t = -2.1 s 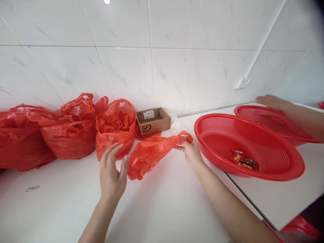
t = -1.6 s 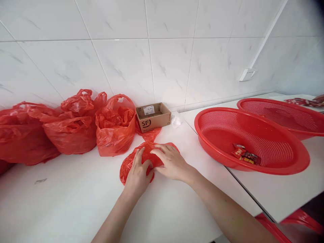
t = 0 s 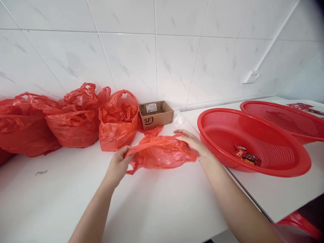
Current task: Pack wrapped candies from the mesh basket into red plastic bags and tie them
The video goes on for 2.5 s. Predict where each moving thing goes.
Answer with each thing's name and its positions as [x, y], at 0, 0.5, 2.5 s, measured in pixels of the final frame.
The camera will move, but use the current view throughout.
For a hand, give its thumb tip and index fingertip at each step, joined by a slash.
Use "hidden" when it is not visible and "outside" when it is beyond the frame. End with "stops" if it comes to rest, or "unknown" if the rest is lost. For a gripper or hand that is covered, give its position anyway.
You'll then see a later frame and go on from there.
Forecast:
red plastic bag: [162, 153] [157, 152] [182, 186]
dark and orange wrapped candies: [251, 159] [251, 159] [216, 138]
left hand: [138, 154]/[138, 155] [142, 152]/[135, 147] [151, 169]/[155, 157]
right hand: [176, 138]/[174, 133] [161, 153]/[154, 153] [215, 146]/[210, 141]

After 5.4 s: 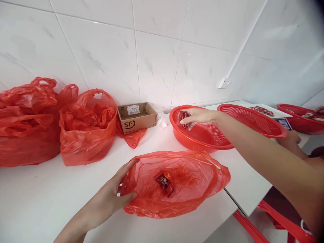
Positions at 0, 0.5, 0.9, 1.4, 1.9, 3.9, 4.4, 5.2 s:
red plastic bag: [172, 184] [172, 190] [170, 187] [170, 193] [174, 191] [136, 182] [127, 239] [131, 192]
red mesh basket: [201, 130] [201, 130] [205, 129] [199, 128] [198, 127] [249, 126] stops
red and white wrapped candies: [184, 119] [163, 169] [157, 180] [157, 180] [157, 180] hidden hidden hidden
right hand: [180, 128]/[179, 126] [164, 184]/[146, 164] [196, 151]/[190, 143] [197, 157]/[187, 150] [193, 141]/[196, 143] [200, 103]/[195, 102] [117, 128]/[109, 114] [125, 147]/[117, 147]

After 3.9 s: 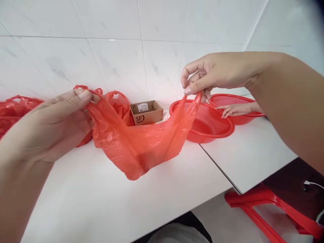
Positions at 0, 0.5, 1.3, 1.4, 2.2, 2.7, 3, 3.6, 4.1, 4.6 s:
red plastic bag: [144, 145] [140, 161] [142, 153] [141, 159] [143, 147] [147, 144] [149, 150] [151, 148] [151, 149] [150, 153]
right hand: [186, 93]/[184, 93] [133, 107]/[129, 99] [137, 125]/[132, 125] [141, 125]/[143, 132] [150, 133]/[153, 136] [156, 137]/[160, 136] [161, 138]/[165, 136] [164, 138]/[162, 136] [164, 137]/[162, 136] [165, 140]/[167, 144]

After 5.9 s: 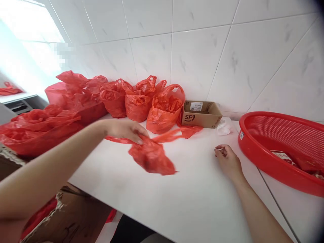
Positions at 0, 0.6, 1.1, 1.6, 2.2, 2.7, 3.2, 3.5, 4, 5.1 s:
red plastic bag: [151, 155] [120, 126] stops
red plastic bag: hidden hidden hidden hidden [209, 147] [193, 150] [195, 150] [202, 154] [191, 143] [199, 166]
red mesh basket: [286, 150] [286, 150] [286, 150] [286, 150] [286, 150] [286, 150] [286, 150] [286, 150] [286, 150] [320, 147]
left hand: [143, 146]/[148, 144] [121, 107]/[125, 106] [176, 107]/[174, 104] unknown
right hand: [216, 150]/[217, 150] [213, 152]/[214, 153] [215, 151]/[214, 153] [214, 150]/[213, 151] [218, 145]/[216, 146] [222, 146]/[223, 145] [238, 141]/[237, 144] [204, 155]/[202, 152] [211, 156]/[217, 142] [261, 160]/[256, 143]

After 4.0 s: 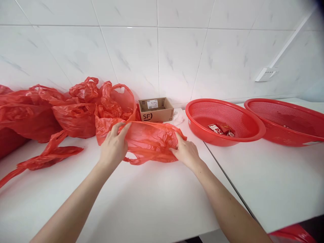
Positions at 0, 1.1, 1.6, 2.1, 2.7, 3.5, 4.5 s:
red plastic bag: [151, 142] [160, 163] [155, 172] [162, 186] [168, 189] stops
red mesh basket: [225, 122] [221, 119] [222, 134] stops
red and white heart-pattern candy packet: [215, 128] [215, 128] [215, 128] [216, 140] [198, 127] [164, 190] [164, 190]
red candy packet with gold print: [224, 128] [224, 128] [224, 128] [224, 128] [224, 128] hidden [208, 129]
left hand: [123, 138]/[130, 123] [145, 167]/[147, 162] [133, 180]/[135, 170] [134, 181]/[136, 168] [140, 180]/[143, 167] [140, 188]/[141, 165] [141, 185]/[142, 165]
right hand: [172, 147]/[174, 133] [199, 138]/[195, 126] [213, 134]/[210, 126] [218, 147]/[217, 141] [203, 122]/[204, 125] unknown

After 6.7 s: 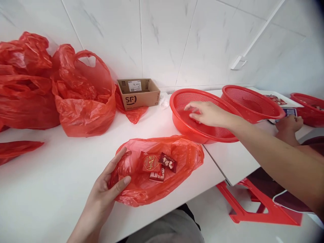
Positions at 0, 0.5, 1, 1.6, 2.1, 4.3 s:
dark red candy packet with white label: [168, 162] [168, 162] [168, 162] [167, 163] [174, 152] [172, 154]
red and black wrapped candy: hidden [199, 119] [202, 114] [135, 164] stops
right hand: [191, 117]/[183, 112] [198, 127]/[195, 117] [202, 116]/[201, 112] [168, 166]/[162, 161] [174, 150]/[169, 152] unknown

